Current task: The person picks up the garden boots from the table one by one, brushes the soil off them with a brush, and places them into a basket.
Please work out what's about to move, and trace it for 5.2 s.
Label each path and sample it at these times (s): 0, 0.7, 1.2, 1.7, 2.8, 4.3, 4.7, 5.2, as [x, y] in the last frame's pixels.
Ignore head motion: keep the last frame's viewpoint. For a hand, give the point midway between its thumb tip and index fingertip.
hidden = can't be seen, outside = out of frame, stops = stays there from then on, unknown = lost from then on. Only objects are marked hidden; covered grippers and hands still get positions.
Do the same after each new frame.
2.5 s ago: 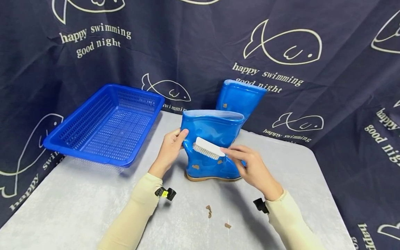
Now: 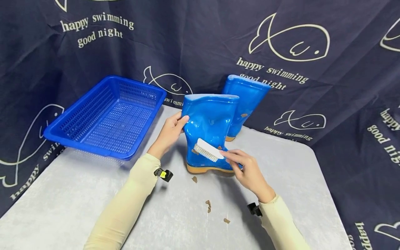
white scrub brush with blue handle: [214, 151] [216, 150] [216, 166] [235, 152] [239, 153] [245, 163] [233, 176] [243, 178]
left hand: [193, 115] [193, 114] [194, 114] [195, 116] [196, 115] [197, 117] [197, 117] [201, 115]
right hand: [228, 158] [230, 155] [230, 168] [250, 158] [254, 159] [259, 169] [246, 179] [256, 184]

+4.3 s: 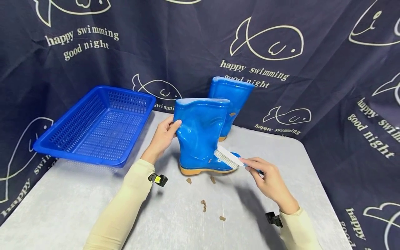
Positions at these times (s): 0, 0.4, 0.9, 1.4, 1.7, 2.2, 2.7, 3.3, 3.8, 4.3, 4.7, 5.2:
blue rubber boot: [201, 138] [202, 138] [203, 137] [198, 121] [171, 99] [119, 71] [87, 78] [78, 85] [76, 97] [73, 111] [79, 113] [74, 114]
white scrub brush with blue handle: [234, 160] [224, 174] [233, 175] [234, 178] [227, 179] [223, 180] [214, 180] [210, 180] [210, 181] [214, 178] [216, 178] [223, 179]
left hand: [185, 119] [185, 119] [189, 117] [185, 103] [154, 77] [90, 34] [66, 46] [57, 58] [53, 76] [50, 90] [65, 82] [125, 95]
right hand: [247, 165] [237, 176] [246, 180] [247, 182] [239, 184] [236, 184] [229, 184] [224, 182] [223, 183] [225, 180] [229, 181] [235, 183]

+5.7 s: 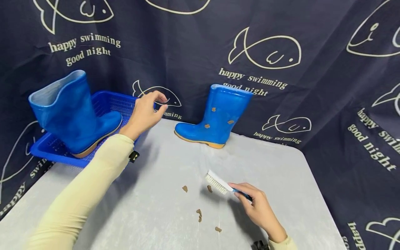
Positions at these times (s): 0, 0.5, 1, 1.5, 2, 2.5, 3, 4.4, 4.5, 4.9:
blue rubber boot: [219, 117] [219, 117] [219, 117] [220, 118] [215, 120] [215, 133] [211, 147] stops
white scrub brush with blue handle: [224, 185] [225, 183] [220, 181] [225, 181] [230, 178] [229, 173] [229, 166] [228, 138] [226, 135] [226, 148]
left hand: [169, 103] [194, 107] [206, 108] [213, 113] [209, 112] [207, 121] [204, 137] stops
right hand: [236, 190] [236, 188] [232, 187] [238, 187] [243, 184] [243, 178] [242, 173] [241, 146] [240, 144] [240, 154]

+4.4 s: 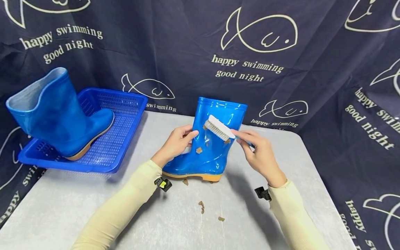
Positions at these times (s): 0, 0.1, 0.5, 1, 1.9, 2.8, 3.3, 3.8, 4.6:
white scrub brush with blue handle: [225, 131] [223, 128] [224, 141] [221, 129] [220, 139] [223, 151] [218, 149] [221, 155] [227, 160]
right hand: [239, 137] [238, 135] [239, 145] [235, 136] [236, 145] [239, 154] [234, 153] [237, 160] [243, 165]

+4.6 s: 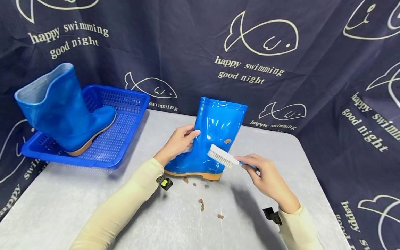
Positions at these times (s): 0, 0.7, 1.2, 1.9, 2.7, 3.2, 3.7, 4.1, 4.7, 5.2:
white scrub brush with blue handle: [228, 158] [228, 164] [243, 144] [243, 149] [240, 153] [246, 145] [246, 144] [240, 150] [249, 146] [243, 150]
left hand: [204, 129] [203, 129] [203, 130] [203, 130] [204, 130] [204, 131] [203, 131] [204, 131] [212, 132] [212, 136]
right hand: [243, 163] [242, 169] [258, 150] [257, 156] [255, 159] [259, 153] [259, 151] [254, 154] [261, 152] [255, 156]

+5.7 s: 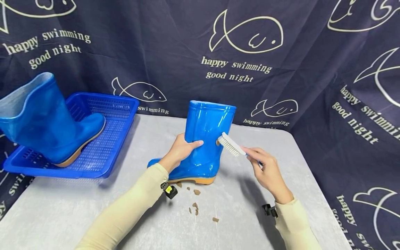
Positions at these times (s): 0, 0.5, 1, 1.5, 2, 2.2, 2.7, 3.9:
blue rubber boot: [202, 145] [202, 145] [202, 144] [203, 145] [202, 151] [203, 151] [198, 149] [181, 124]
white scrub brush with blue handle: [236, 147] [234, 153] [223, 177] [225, 170] [233, 179] [233, 179] [233, 180] [245, 179]
left hand: [202, 138] [202, 138] [202, 138] [198, 126] [205, 110] [210, 107] [197, 107] [196, 85]
right hand: [250, 154] [249, 159] [237, 179] [241, 175] [247, 184] [247, 185] [248, 187] [261, 188]

